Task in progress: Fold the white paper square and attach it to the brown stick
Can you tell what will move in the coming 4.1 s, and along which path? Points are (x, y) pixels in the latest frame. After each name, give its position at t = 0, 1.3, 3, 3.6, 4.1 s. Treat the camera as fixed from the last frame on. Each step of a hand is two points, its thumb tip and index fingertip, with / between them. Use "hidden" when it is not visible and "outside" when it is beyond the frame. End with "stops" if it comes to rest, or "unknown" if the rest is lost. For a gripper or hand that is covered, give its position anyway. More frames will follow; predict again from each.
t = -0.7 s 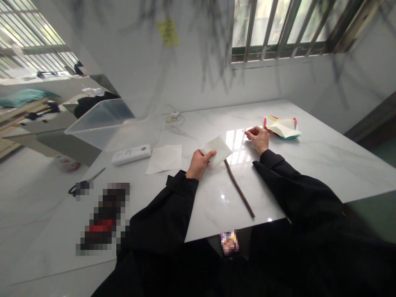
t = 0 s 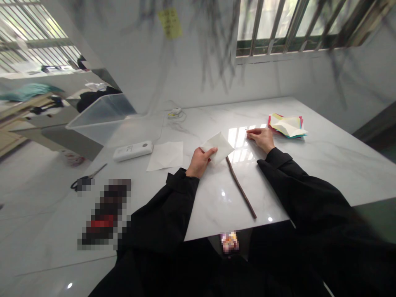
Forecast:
left hand: (219, 148)/(217, 146) (219, 149)/(219, 147) (213, 144)/(207, 140) (213, 144)/(206, 145) (214, 146)/(213, 144)

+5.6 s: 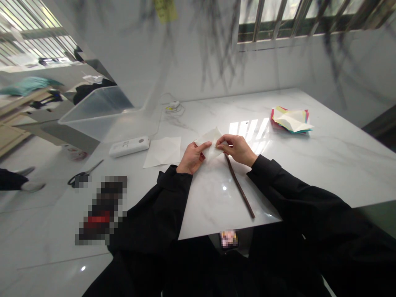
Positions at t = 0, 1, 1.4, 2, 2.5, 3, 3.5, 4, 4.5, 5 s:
left hand: (214, 143)/(214, 140) (214, 143)/(202, 132) (204, 134)/(202, 131) (212, 140)/(210, 139) (214, 141)/(212, 139) stops

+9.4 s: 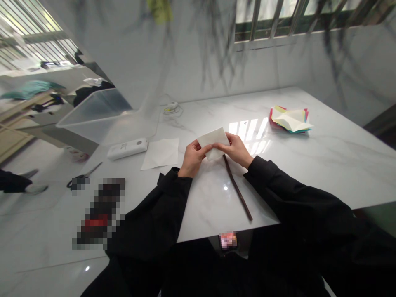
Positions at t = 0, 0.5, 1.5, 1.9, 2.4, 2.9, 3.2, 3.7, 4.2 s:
folded white paper square: (213, 142) (232, 135) (234, 142) (234, 143) (230, 143) (229, 141) (227, 144) (221, 140) (216, 134)
brown stick: (237, 187) (237, 187) (202, 167) (204, 167) (202, 172) (201, 187) (204, 203) (209, 202) (214, 197)
small metal pin: hidden hidden hidden hidden hidden (230, 141) (227, 143) (222, 138) (215, 133)
left hand: (214, 145)/(210, 139) (212, 140)/(212, 143) (222, 152)/(223, 144) (223, 154)/(224, 147) (224, 156)/(223, 150) (224, 156)/(223, 151) (224, 163)/(223, 156) (222, 160)/(221, 156) (219, 158)/(217, 152)
right hand: (214, 145)/(215, 141) (231, 136)/(227, 135) (233, 139)/(233, 142) (233, 140)/(232, 142) (232, 141)/(232, 142) (231, 141)/(228, 137) (229, 145)/(226, 138) (231, 141)/(229, 134) (241, 130)/(233, 141)

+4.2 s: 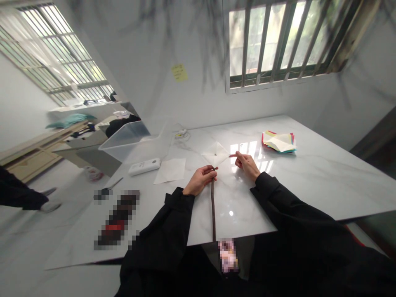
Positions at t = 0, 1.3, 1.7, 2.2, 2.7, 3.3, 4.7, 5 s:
brown stick: (213, 204) (217, 203) (217, 202) (221, 201) (218, 206) (217, 205) stops
right hand: (236, 151)/(231, 160) (234, 152)/(231, 161) (230, 154)/(230, 152) (230, 154)/(230, 168) unknown

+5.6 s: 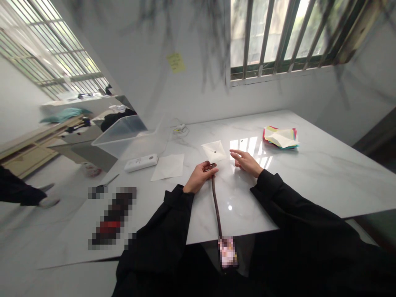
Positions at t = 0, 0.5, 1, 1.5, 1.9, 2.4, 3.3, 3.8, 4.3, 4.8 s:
folded white paper square: (215, 152) (214, 152) (219, 155) (220, 154) (218, 153) (204, 146) (200, 144) (203, 151) (209, 153) (211, 153)
brown stick: (216, 203) (217, 203) (211, 204) (209, 204) (210, 204) (217, 191) (223, 184) (219, 195) (218, 205) (219, 206)
small metal pin: (215, 151) (214, 152) (219, 155) (220, 154) (218, 153) (205, 146) (200, 143) (203, 150) (209, 153) (211, 153)
left hand: (220, 169)/(217, 166) (219, 170)/(216, 166) (221, 174)/(219, 170) (221, 174)/(218, 171) (220, 172)/(218, 169) (213, 162)/(210, 160) (201, 149)/(200, 146) (203, 149)/(203, 150) (209, 152)/(210, 150) (212, 154)/(211, 149)
right hand: (230, 153)/(231, 161) (231, 150)/(229, 156) (236, 146)/(232, 145) (239, 144)/(235, 149) (234, 148)/(236, 162) (222, 167)/(221, 175) (218, 183)/(220, 189) (216, 155)/(212, 162) (215, 158)/(214, 157) (216, 160)/(215, 157)

